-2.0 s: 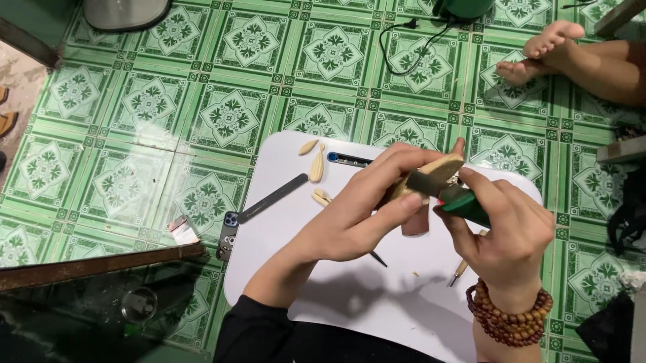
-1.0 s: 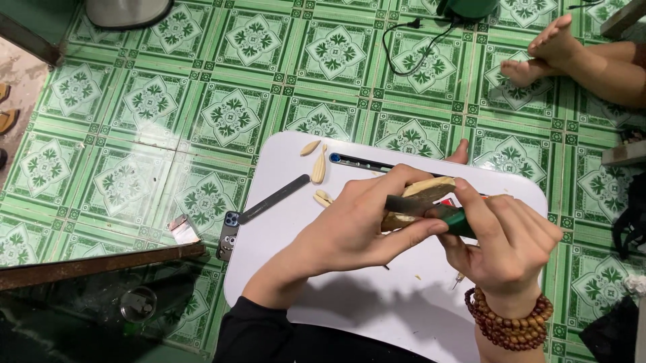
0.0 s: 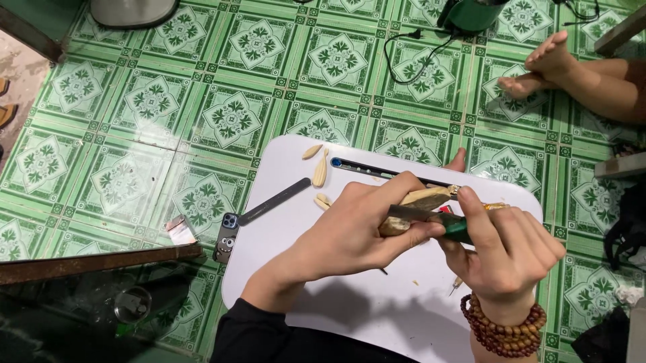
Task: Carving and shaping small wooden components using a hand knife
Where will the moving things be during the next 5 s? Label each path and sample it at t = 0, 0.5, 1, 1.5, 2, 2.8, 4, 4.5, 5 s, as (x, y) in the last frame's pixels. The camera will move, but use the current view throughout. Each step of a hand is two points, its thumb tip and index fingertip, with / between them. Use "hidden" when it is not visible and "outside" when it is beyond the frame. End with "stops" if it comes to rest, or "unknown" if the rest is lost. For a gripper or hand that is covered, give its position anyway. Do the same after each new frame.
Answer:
wood piece with brown bark: (414, 206) (417, 204) (414, 191) (413, 195) (421, 204) (422, 211) (421, 213) (418, 208) (433, 209)
green-handled knife: (444, 223) (454, 218) (441, 206) (443, 210) (451, 222) (454, 225) (452, 228) (466, 216) (455, 223)
left hand: (436, 233)/(425, 209) (441, 233)/(431, 202) (431, 221)/(426, 179) (437, 230)/(435, 187) (446, 241)/(439, 193) (443, 239)/(441, 199) (446, 242)/(427, 212) (456, 242)/(433, 207) (450, 238)/(453, 194)
right hand: (443, 237)/(462, 192) (442, 230)/(465, 181) (436, 224)/(458, 165) (441, 233)/(456, 177) (443, 235)/(461, 196) (444, 236)/(463, 197) (449, 238)/(465, 195) (455, 238)/(487, 188) (449, 239)/(474, 194)

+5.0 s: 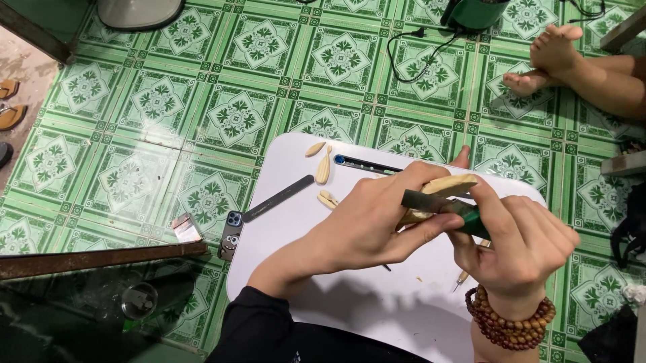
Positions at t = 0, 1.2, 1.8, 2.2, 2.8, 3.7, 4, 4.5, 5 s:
wood piece with brown bark: (434, 196) (426, 200) (418, 198) (432, 198) (420, 203) (412, 194) (412, 197) (409, 192) (404, 198)
green-handled knife: (456, 211) (461, 215) (470, 208) (463, 210) (470, 211) stops
left hand: (451, 224)/(454, 180) (446, 227)/(449, 183) (446, 219)/(438, 187) (448, 224)/(452, 183) (453, 222)/(443, 195) (449, 229)/(435, 185) (448, 234)/(436, 192) (442, 219)/(430, 187) (437, 215)/(420, 194)
right hand: (450, 226)/(475, 181) (454, 231)/(476, 178) (463, 230)/(491, 175) (456, 227)/(479, 175) (462, 231)/(496, 177) (456, 230)/(483, 179) (455, 233)/(482, 180) (457, 228)/(480, 176) (455, 231)/(486, 178)

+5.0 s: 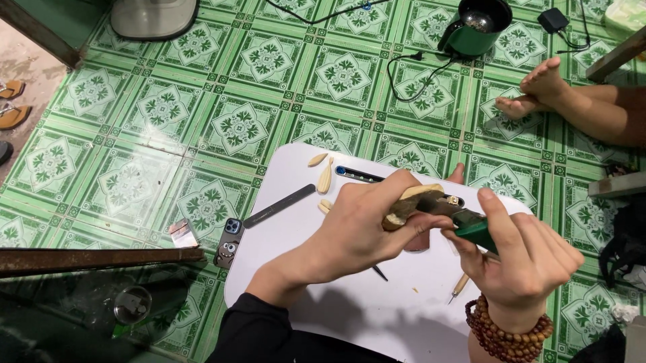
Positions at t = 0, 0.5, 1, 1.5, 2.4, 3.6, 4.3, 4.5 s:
wood piece with brown bark: (409, 205) (415, 210) (408, 214) (416, 209) (413, 207) (426, 214) (431, 212) (422, 211)
green-handled knife: (467, 222) (456, 228) (461, 228) (464, 220) (458, 221) (495, 224) (470, 224) (471, 220)
left hand: (440, 221)/(424, 202) (442, 238)/(431, 206) (442, 233)/(426, 212) (451, 236)/(429, 210) (446, 222)/(428, 202) (456, 232)/(440, 209) stops
right hand: (455, 239)/(484, 190) (449, 241)/(472, 194) (450, 241)/(478, 196) (447, 236)/(477, 190) (448, 235)/(481, 190) (476, 244)/(508, 198) (460, 241)/(490, 195) (457, 239)/(490, 193)

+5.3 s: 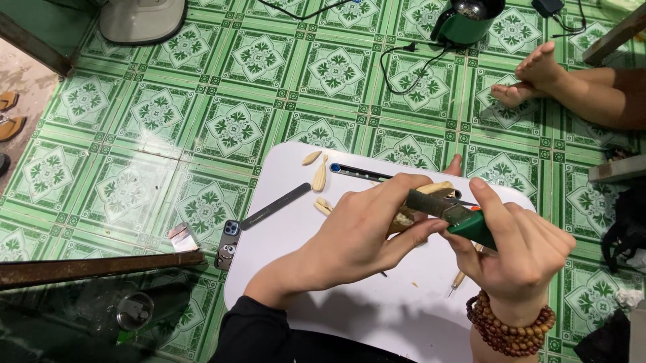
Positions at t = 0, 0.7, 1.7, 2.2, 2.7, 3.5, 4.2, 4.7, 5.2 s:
left hand: (437, 227)/(436, 188) (436, 225)/(431, 193) (432, 223)/(424, 194) (432, 223)/(421, 193) (433, 218)/(415, 200) (432, 219)/(418, 191) (433, 212)/(413, 198) (439, 225)/(424, 196) (435, 221)/(419, 194)
right hand: (448, 235)/(477, 182) (444, 233)/(478, 180) (443, 232)/(474, 179) (443, 231)/(474, 178) (440, 227)/(472, 178) (444, 229)/(473, 178) (445, 227)/(490, 179) (445, 231)/(476, 178) (443, 230)/(478, 179)

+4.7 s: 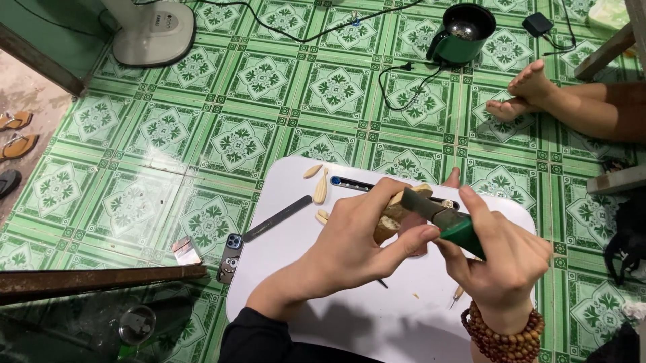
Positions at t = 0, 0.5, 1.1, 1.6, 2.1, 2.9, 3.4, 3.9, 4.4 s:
wood piece with brown bark: (399, 212) (399, 214) (396, 210) (380, 199) (381, 195) (379, 194) (374, 184) (370, 190) (363, 201)
green-handled knife: (448, 221) (448, 221) (453, 217) (477, 180) hidden hidden hidden hidden hidden
left hand: (431, 232)/(417, 205) (429, 228)/(413, 203) (427, 215)/(404, 209) (408, 204)/(392, 197) (413, 202)/(400, 190) (409, 202)/(404, 185) (406, 199)/(398, 170) (395, 201)/(389, 184) (390, 212)/(382, 194)
right hand: (439, 239)/(467, 188) (437, 237)/(469, 188) (439, 235)/(479, 189) (456, 187)/(474, 165) (397, 184)/(404, 177) (391, 195)/(398, 195) (391, 195)/(398, 188) (397, 199)/(404, 195) (398, 205)/(408, 203)

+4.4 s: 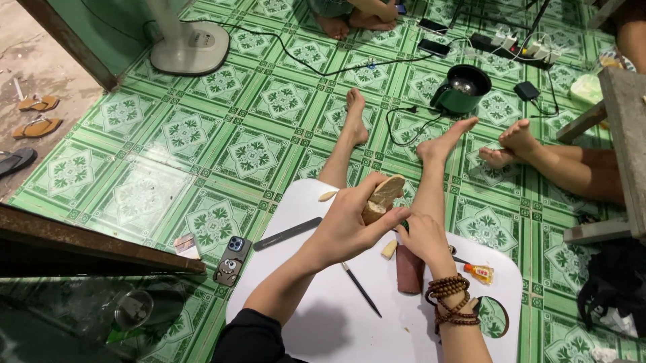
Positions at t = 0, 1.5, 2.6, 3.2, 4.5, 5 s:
wood piece with brown bark: (383, 198) (382, 206) (385, 204) (398, 226) stops
green-handled knife: hidden hidden (457, 223) (429, 242) (431, 247) (428, 241)
left hand: (404, 208)/(398, 194) (405, 215)/(403, 196) (407, 222)/(403, 188) (416, 249)/(415, 215) (420, 252)/(415, 218) (419, 245)/(408, 220)
right hand: (398, 224)/(406, 224) (400, 229)/(403, 222) (445, 234)/(447, 208) (427, 253)/(438, 225) (428, 260)/(443, 224) (425, 254)/(443, 221)

